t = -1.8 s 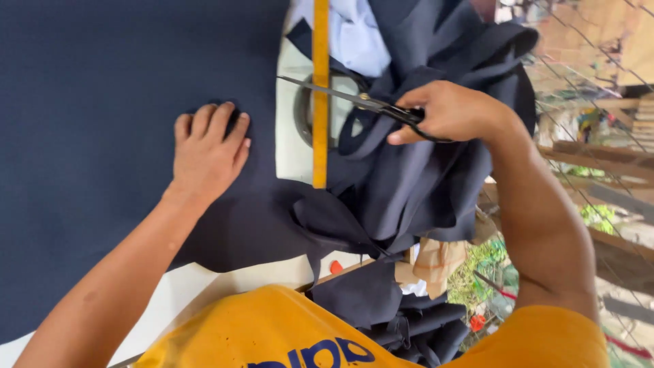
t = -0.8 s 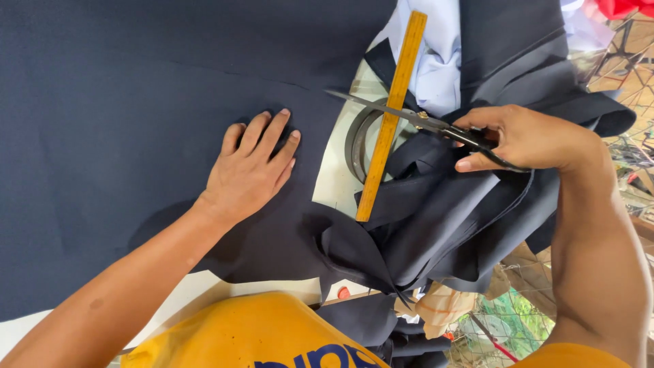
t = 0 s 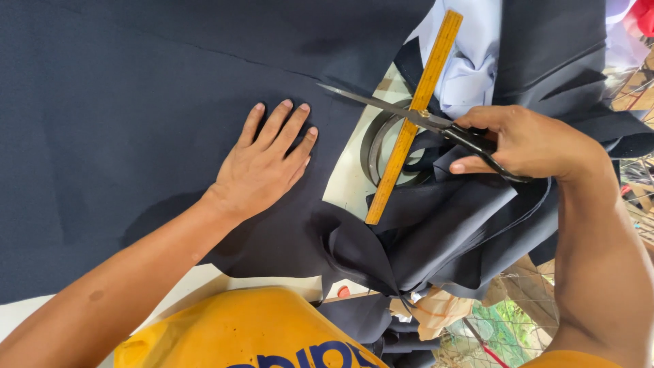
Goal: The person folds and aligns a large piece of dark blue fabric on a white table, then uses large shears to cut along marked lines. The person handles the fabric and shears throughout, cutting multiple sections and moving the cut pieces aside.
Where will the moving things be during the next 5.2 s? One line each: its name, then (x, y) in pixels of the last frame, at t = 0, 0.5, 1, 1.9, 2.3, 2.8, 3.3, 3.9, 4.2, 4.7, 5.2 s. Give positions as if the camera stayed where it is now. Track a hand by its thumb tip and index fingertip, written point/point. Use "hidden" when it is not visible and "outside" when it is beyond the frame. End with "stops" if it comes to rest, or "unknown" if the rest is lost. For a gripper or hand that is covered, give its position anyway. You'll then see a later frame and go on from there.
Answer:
large black-handled shears: (425, 120) (403, 114) (384, 112) (329, 88) (287, 72) (289, 75) (232, 57) (120, 22) (95, 9) outside outside
left hand: (307, 155)/(315, 132) (307, 154)/(313, 133) (301, 158)/(314, 133) (295, 156)/(305, 128) (295, 154)/(304, 130) (132, 138)/(134, 123) (131, 146)/(124, 122) (123, 147)/(114, 120) (119, 147)/(111, 119) (118, 148)/(109, 120) (101, 204)/(87, 154)
right hand: (452, 171)/(451, 142) (428, 163)/(431, 139) (408, 155)/(421, 150) (357, 134)/(364, 117) (319, 124)/(325, 106) (330, 138)/(323, 89) (270, 118)/(275, 98) (153, 97)/(180, 58) (134, 69)/(152, 40) (28, 61)/(61, 33) outside/(9, 27)

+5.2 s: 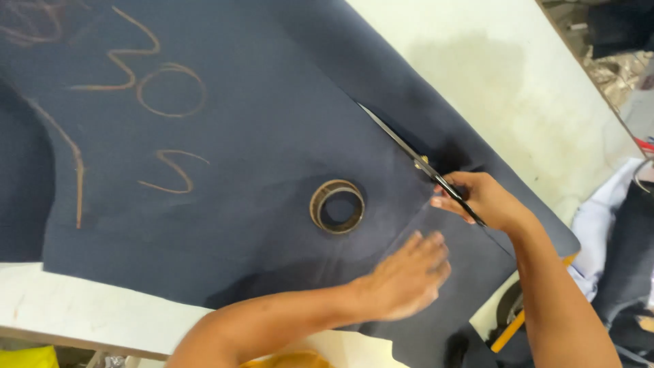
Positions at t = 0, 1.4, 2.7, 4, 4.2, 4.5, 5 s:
large black-handled shears: (423, 164) (370, 112) (316, 63) (280, 10) outside outside outside
left hand: (434, 292)/(446, 266) (261, 125)/(270, 108) (256, 132)/(266, 109) outside outside stops
right hand: (431, 203)/(437, 200) (380, 158)/(387, 150) (322, 114)/(334, 113) (288, 61)/(301, 64) (277, 38)/(294, 41) (269, 30)/(287, 30) outside

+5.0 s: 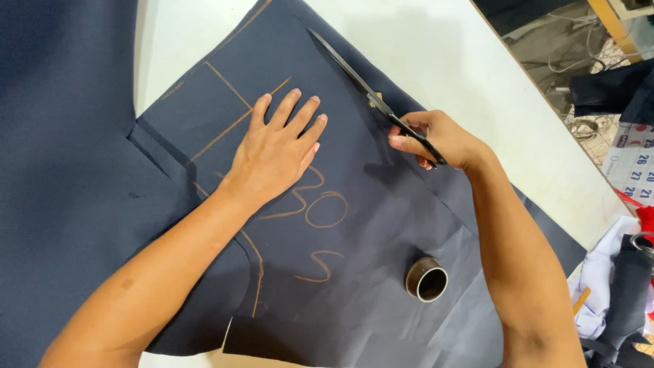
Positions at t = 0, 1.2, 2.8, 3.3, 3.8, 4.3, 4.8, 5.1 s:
large black-handled shears: (377, 101) (351, 69) outside outside outside (336, 367) outside outside
large plain dark blue fabric: (72, 204) (72, 204) hidden (135, 310) (41, 313) (31, 212) (92, 219) (106, 214)
left hand: (318, 141)/(324, 120) (314, 143)/(324, 117) (254, 324)/(254, 301) (264, 280)/(272, 263) (221, 339)/(231, 310) (144, 326)/(156, 297) (169, 318)/(201, 301) (142, 302)/(169, 283)
right hand: (391, 144)/(396, 142) (353, 109)/(371, 114) outside outside outside outside outside outside

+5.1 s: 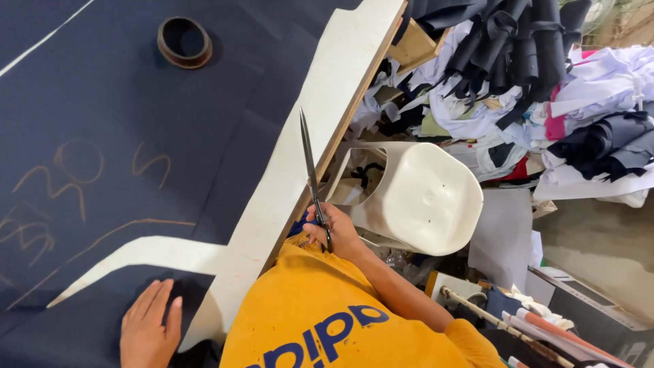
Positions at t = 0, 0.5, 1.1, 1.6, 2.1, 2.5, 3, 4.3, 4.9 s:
large black-handled shears: (313, 184) (346, 80) (413, 10) outside outside outside (411, 1) outside outside
left hand: (176, 300)/(169, 282) (186, 256)/(171, 237) (300, 83)/(292, 69) outside outside outside outside outside outside
right hand: (304, 226)/(310, 216) (351, 118)/(351, 108) (423, 37)/(422, 27) outside outside outside/(437, 15) (429, 11)/(417, 15) outside outside

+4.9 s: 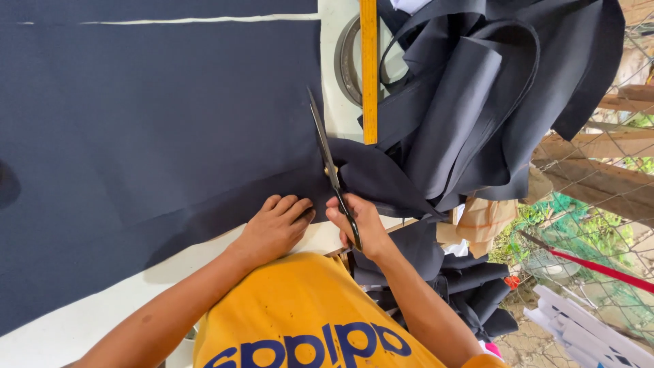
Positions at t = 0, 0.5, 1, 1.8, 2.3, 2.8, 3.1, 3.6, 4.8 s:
large black-handled shears: (331, 171) (324, 144) (317, 118) (405, 180) (409, 155) (401, 170) (394, 171) (396, 177) (380, 167)
small dark blue fabric offcut: (373, 179) (373, 179) (373, 179) (373, 201) (398, 213) (383, 208) (383, 208) (397, 200) (387, 203)
left hand: (307, 224)/(311, 217) (305, 224)/(312, 216) (305, 225)/(311, 216) (340, 230)/(344, 196) (362, 201)/(359, 169) (321, 224)/(325, 204) (322, 225)/(326, 203) (365, 219)/(372, 208) (301, 232)/(306, 217)
right hand: (326, 209)/(328, 204) (320, 181)/(321, 184) (313, 153)/(316, 165) (415, 226)/(414, 209) (431, 199)/(431, 180) (437, 200)/(437, 183) (430, 203)/(434, 185) (426, 209)/(434, 188) (415, 191)/(413, 170)

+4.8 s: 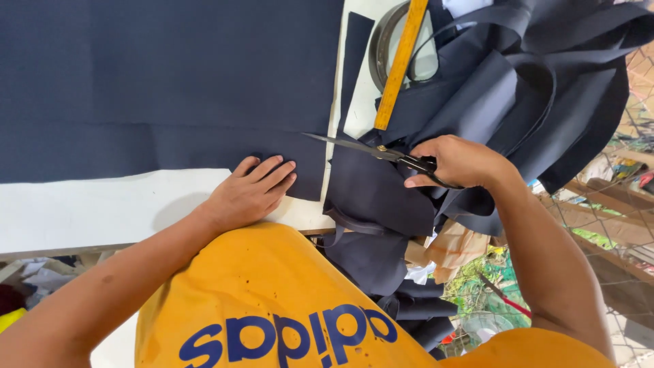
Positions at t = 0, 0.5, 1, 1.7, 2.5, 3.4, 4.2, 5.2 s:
large black-handled shears: (382, 152) (364, 148) (343, 145) (291, 139) (264, 135) (196, 126) (106, 128) outside
left hand: (284, 192)/(295, 177) (281, 193)/(292, 178) (278, 196)/(292, 180) (277, 197)/(290, 182) (232, 196)/(239, 181) (231, 202)/(236, 185) (127, 201)/(124, 183) (123, 200)/(122, 186)
right hand: (410, 184)/(412, 167) (392, 179)/(395, 165) (372, 177)/(373, 159) (321, 172)/(325, 156) (294, 168)/(292, 146) (230, 160)/(235, 147) (134, 170)/(155, 148) outside/(19, 155)

